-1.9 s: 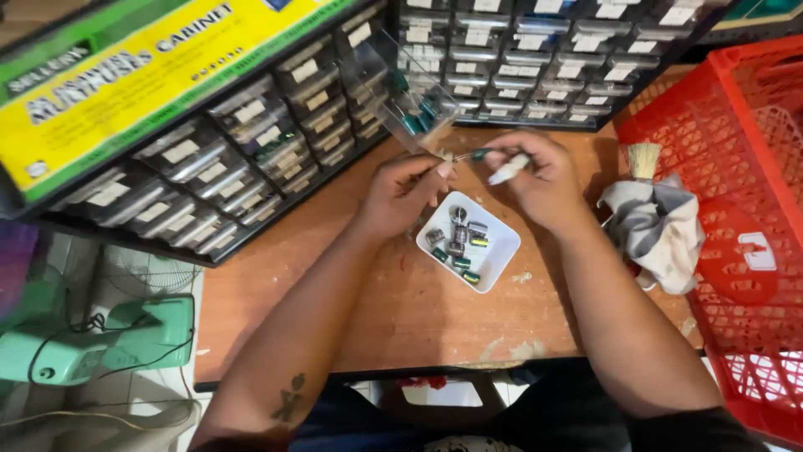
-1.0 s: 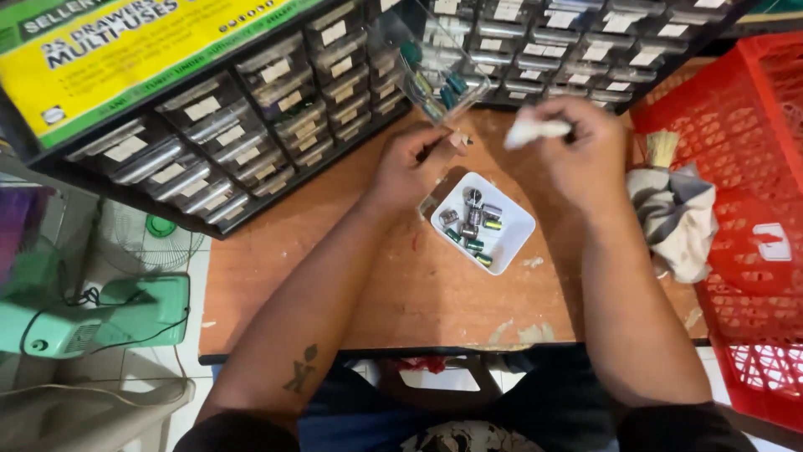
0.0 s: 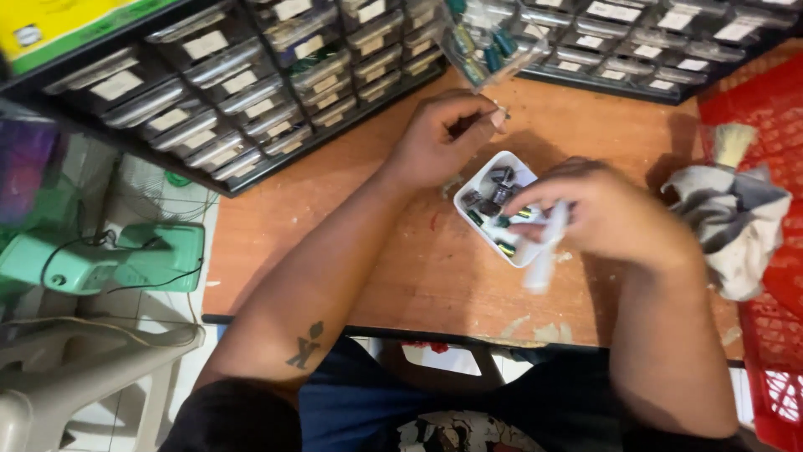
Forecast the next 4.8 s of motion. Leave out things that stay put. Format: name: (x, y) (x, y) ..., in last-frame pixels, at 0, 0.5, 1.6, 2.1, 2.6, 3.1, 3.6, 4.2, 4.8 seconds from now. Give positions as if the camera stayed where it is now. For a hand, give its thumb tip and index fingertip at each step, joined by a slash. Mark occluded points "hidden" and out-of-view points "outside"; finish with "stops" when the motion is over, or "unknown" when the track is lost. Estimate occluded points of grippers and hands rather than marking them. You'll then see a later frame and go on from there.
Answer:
white toothbrush: (550, 241) (552, 200) (610, 141) (568, 95) (548, 102) (543, 106) (545, 100) (539, 103) (538, 102)
small green capacitor: (501, 221) hidden (530, 118) (511, 96) (508, 98) (505, 96) (503, 94) stops
left hand: (502, 118)/(501, 129) (501, 127)/(508, 130) (513, 139)/(520, 123) (499, 116)/(506, 108) (498, 115)/(508, 108) (490, 109)/(499, 98) (488, 109)/(497, 105) stops
right hand: (525, 241)/(508, 215) (525, 193)/(519, 179) (521, 127)/(537, 102) (561, 90)/(566, 99) (531, 106)/(552, 121) (533, 106)/(551, 121) (537, 99)/(557, 120) (531, 103)/(551, 127) (531, 100)/(547, 128)

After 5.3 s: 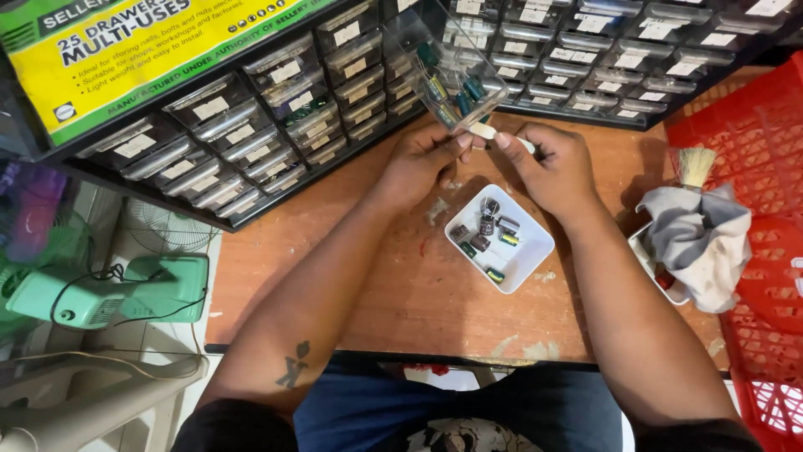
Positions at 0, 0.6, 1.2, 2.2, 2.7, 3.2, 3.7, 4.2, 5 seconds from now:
left hand: (467, 135)/(473, 142) (463, 130)/(466, 144) (462, 133)/(468, 138) (463, 133)/(468, 134) (459, 132)/(464, 130) (457, 138)/(461, 144) (456, 139)/(457, 135) (460, 139)/(461, 134) (459, 143)/(462, 148)
right hand: (497, 137)/(515, 161) (490, 129)/(505, 155) (493, 136)/(509, 161) (499, 127)/(502, 150) (494, 129)/(504, 148) (498, 131)/(512, 152) (490, 136)/(498, 152) stops

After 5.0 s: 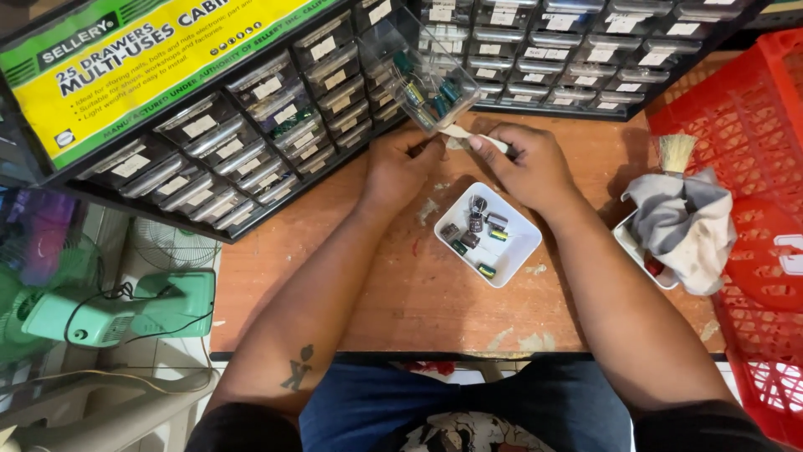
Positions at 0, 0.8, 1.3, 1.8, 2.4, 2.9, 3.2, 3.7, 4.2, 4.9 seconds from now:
white toothbrush: (482, 139) (485, 137) (489, 137) (511, 115) (510, 112) (500, 114) (501, 110) (505, 107) (568, 164) (511, 319)
small green capacitor: hidden hidden hidden (476, 144) (620, 8) (499, 40) (518, 146) (449, 193) (419, 218) (450, 268)
left hand: (444, 144)/(447, 149) (444, 140)/(449, 146) (441, 142)/(447, 136) (458, 164)/(469, 156) (576, 53)/(574, 43) (469, 66)/(482, 49) (490, 161)/(506, 138) (432, 208)/(441, 195) (404, 233)/(410, 229) (437, 283)/(443, 281)
right hand: (471, 142)/(484, 153) (473, 140)/(484, 148) (479, 137)/(495, 154) (500, 112)/(505, 132) (508, 114)/(526, 140) (499, 116)/(506, 134) (498, 114)/(505, 133) (502, 109)/(508, 127) (574, 185)/(574, 179) (507, 322)/(512, 300)

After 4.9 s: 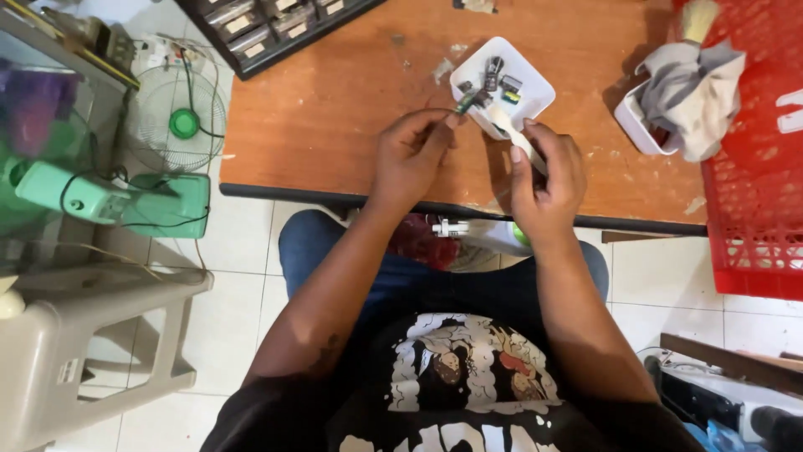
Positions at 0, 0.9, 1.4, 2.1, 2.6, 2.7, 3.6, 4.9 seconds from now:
white toothbrush: (522, 143) (498, 133) (492, 139) (488, 146) (503, 129) (488, 139) (491, 138) (489, 146)
right hand: (518, 146)/(526, 123) (512, 152)/(492, 130) (508, 156)/(487, 137) (508, 160)/(488, 141) (512, 147)/(503, 126) (498, 155)/(484, 137) (503, 152)/(489, 134) (514, 164)/(486, 146)

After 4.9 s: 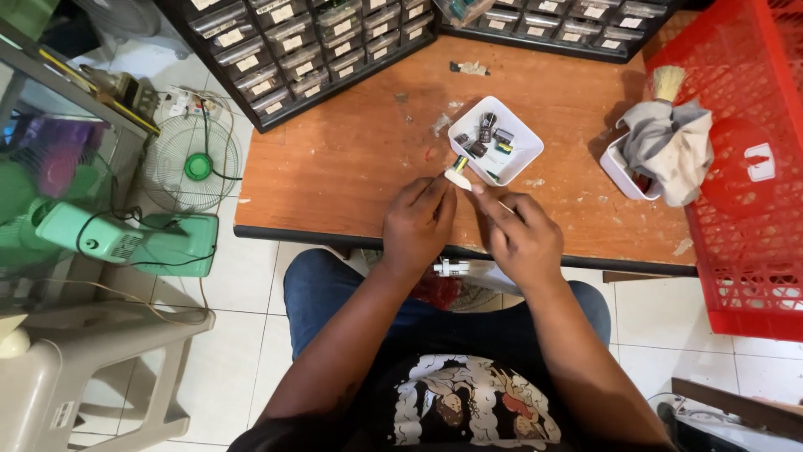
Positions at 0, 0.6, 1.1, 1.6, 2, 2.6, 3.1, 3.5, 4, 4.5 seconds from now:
white toothbrush: (483, 193) (486, 194) (487, 190) (493, 190) (488, 198) (500, 196) (502, 181) (520, 195) (510, 199) (486, 186)
small green capacitor: (459, 164) (469, 172) (460, 182) (460, 181) (461, 178) (452, 168) (455, 160) (489, 198) (487, 198) (449, 160)
left hand: (451, 184)/(451, 173) (450, 182)/(459, 184) (455, 192)/(463, 194) (449, 195)/(461, 199) (450, 196)/(460, 198) (444, 188)/(455, 190) (445, 170)/(447, 157) (466, 192)/(474, 187) (466, 203)/(472, 190) (436, 172)/(440, 163)
right hand: (507, 210)/(481, 193) (506, 202)/(486, 187) (495, 203)/(482, 189) (498, 201)/(486, 187) (500, 207)/(480, 195) (504, 204)/(498, 184) (505, 194)/(502, 170) (484, 206)/(501, 182) (477, 202)/(492, 187) (491, 196)/(490, 184)

